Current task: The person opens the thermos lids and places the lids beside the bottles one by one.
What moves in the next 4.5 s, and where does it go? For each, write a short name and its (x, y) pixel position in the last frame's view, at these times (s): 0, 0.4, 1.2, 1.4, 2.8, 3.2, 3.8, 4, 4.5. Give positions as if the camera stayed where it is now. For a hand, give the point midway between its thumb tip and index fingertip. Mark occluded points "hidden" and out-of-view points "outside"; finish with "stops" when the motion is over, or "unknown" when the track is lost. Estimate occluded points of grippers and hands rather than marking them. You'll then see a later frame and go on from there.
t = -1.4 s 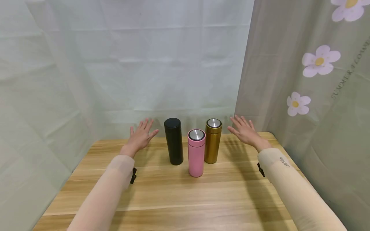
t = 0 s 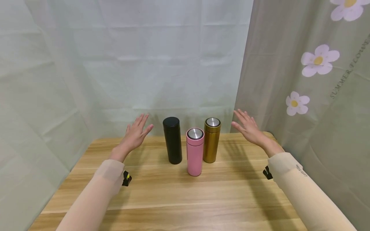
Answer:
right hand: (228, 117) (231, 115) (229, 113) (228, 113) (225, 116) (224, 117) (220, 121) (219, 123) (213, 130)

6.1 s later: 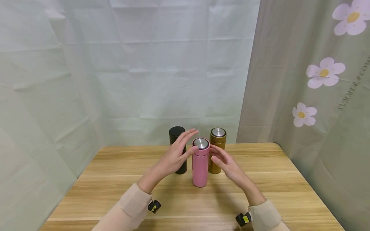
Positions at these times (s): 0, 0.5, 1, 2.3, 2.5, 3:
right hand: (205, 152) (202, 154) (199, 156) (193, 160) stops

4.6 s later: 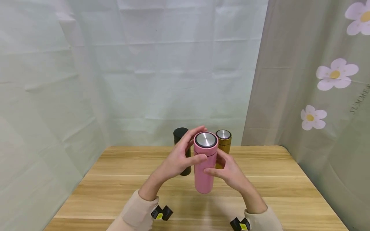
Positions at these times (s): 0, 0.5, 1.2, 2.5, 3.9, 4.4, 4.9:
left hand: (200, 141) (203, 144) (205, 144) (206, 139) (208, 137) (210, 140) (209, 142)
right hand: (198, 159) (198, 161) (200, 161) (201, 163) (203, 161) (204, 166) (204, 166)

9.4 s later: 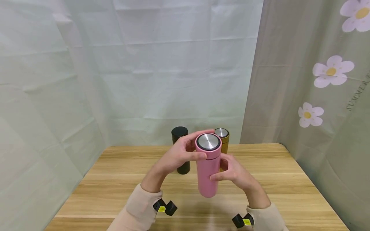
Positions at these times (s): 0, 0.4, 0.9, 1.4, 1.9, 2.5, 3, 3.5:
right hand: (201, 169) (199, 164) (200, 167) (200, 163) (201, 166) (200, 161) (201, 165) (201, 161)

